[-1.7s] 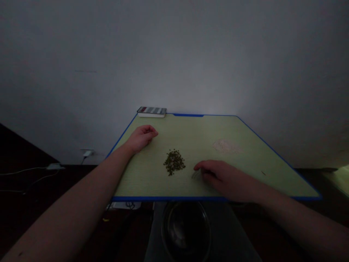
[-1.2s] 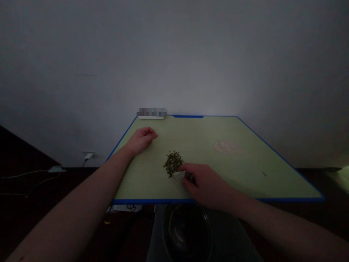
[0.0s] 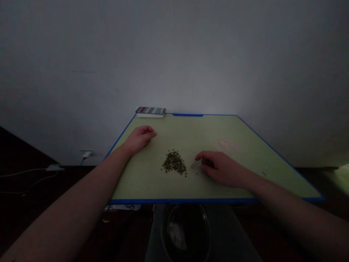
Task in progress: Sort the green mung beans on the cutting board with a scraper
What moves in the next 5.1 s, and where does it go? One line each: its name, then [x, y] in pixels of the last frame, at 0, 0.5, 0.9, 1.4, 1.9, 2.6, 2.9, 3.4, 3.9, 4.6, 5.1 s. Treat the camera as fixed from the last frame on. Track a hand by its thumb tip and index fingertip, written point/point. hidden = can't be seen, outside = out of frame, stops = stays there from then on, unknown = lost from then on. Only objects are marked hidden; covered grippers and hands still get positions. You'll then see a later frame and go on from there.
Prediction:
clear plastic protractor scraper: [200, 167] [196, 173] [192, 173] [183, 175] [192, 183] [187, 183] [182, 141] [165, 145] [152, 160] [150, 160] [145, 160]
pile of green mung beans: [174, 162] [174, 162] [174, 162] [171, 161] [173, 162] [173, 162] [173, 162] [173, 162] [172, 166] [168, 169] [168, 169]
left hand: [157, 134]/[153, 135] [157, 134]/[154, 135] [157, 134]/[153, 135] [157, 134]/[154, 135] [157, 134]/[154, 135] [157, 134]/[153, 135] [155, 132]/[152, 134] [142, 122]/[143, 129] [134, 120]/[136, 127] [134, 118]/[134, 126] [137, 120]/[136, 127]
right hand: [204, 166]/[196, 162] [201, 170]/[192, 167] [197, 170]/[188, 167] [188, 172]/[179, 173] [196, 179]/[186, 179] [192, 180]/[182, 179] [185, 139]/[176, 135] [166, 142]/[158, 141] [157, 157]/[145, 157] [152, 154]/[141, 154] [148, 159]/[140, 156]

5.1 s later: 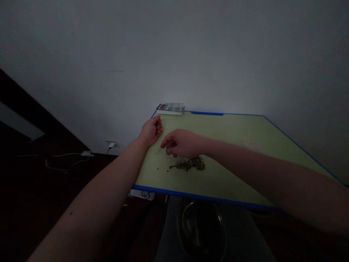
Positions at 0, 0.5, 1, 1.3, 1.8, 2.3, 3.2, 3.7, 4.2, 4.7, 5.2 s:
clear plastic protractor scraper: [166, 153] [149, 181] [179, 180] [190, 182] [193, 163] [230, 180] [216, 179] [207, 177] [199, 185] [205, 192] [226, 196]
pile of green mung beans: [190, 164] [190, 164] [198, 167] [202, 176] [197, 163] [197, 163] [197, 163] [195, 161] [193, 158] [198, 161] [198, 161]
right hand: [170, 153]/[161, 150] [153, 173]/[146, 183] [178, 173]/[170, 182] [189, 175]/[181, 184] [200, 160]/[187, 162] [236, 176]/[225, 174] [221, 174]/[210, 173] [213, 172]/[203, 172] [206, 178]/[192, 179] [214, 190]/[200, 188] [245, 207]/[229, 196]

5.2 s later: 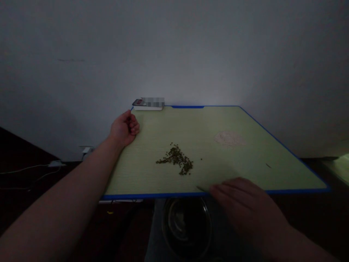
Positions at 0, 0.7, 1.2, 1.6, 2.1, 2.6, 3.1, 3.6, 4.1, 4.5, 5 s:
clear plastic protractor scraper: [206, 191] [207, 178] [198, 181] [212, 172] [217, 157] [208, 148] [209, 153] [210, 169] [220, 168] [209, 171] [203, 169]
right hand: [224, 199]/[209, 190] [222, 198]/[205, 185] [209, 200]/[196, 188] [224, 185]/[210, 176] [226, 166]/[216, 158] [214, 154]/[205, 150] [212, 149]/[206, 148] [211, 164]/[205, 162] [221, 163]/[216, 162] [213, 167]/[205, 164] [208, 165]/[199, 163]

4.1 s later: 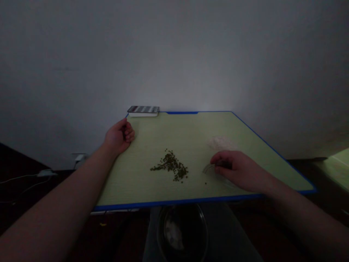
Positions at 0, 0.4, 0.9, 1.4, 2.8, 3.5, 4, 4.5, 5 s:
clear plastic protractor scraper: [214, 173] [203, 177] [197, 175] [196, 176] [199, 181] [174, 177] [178, 192] [184, 193] [169, 186]
right hand: [214, 168]/[210, 167] [206, 172]/[199, 169] [201, 170]/[193, 169] [198, 171]/[190, 170] [203, 176]/[196, 175] [179, 174]/[172, 173] [182, 183]/[174, 184] [189, 187]/[181, 188] [178, 181]/[170, 183]

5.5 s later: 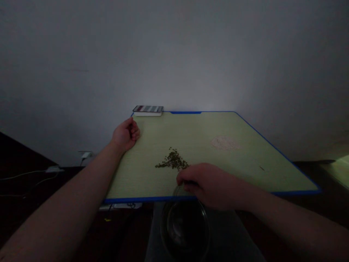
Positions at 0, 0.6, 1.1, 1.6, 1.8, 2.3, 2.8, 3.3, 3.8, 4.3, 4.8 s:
clear plastic protractor scraper: [183, 191] [188, 186] [203, 175] [203, 171] [211, 168] [202, 168] [200, 169] [214, 155] [208, 159] [207, 135] [207, 154]
right hand: [189, 185]/[181, 188] [197, 201]/[185, 192] [215, 187]/[201, 179] [216, 181]/[203, 173] [221, 180]/[209, 172] [212, 178]/[201, 171] [212, 177]/[200, 172] [222, 163]/[214, 161] [218, 165]/[210, 164] [211, 136]/[209, 138] [211, 154]/[208, 154]

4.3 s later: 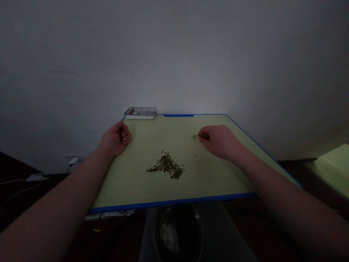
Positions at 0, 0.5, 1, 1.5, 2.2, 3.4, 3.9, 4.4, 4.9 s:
clear plastic protractor scraper: [198, 138] [199, 157] [190, 173] [194, 157] [188, 154] [189, 180] [198, 173] [198, 164] [199, 152]
right hand: [203, 139]/[201, 141] [203, 157]/[200, 157] [200, 177]/[196, 181] [203, 161]/[200, 164] [189, 151]/[184, 150] [202, 187]/[192, 186] [209, 181]/[199, 177] [207, 173]/[200, 173] [204, 155]/[202, 157]

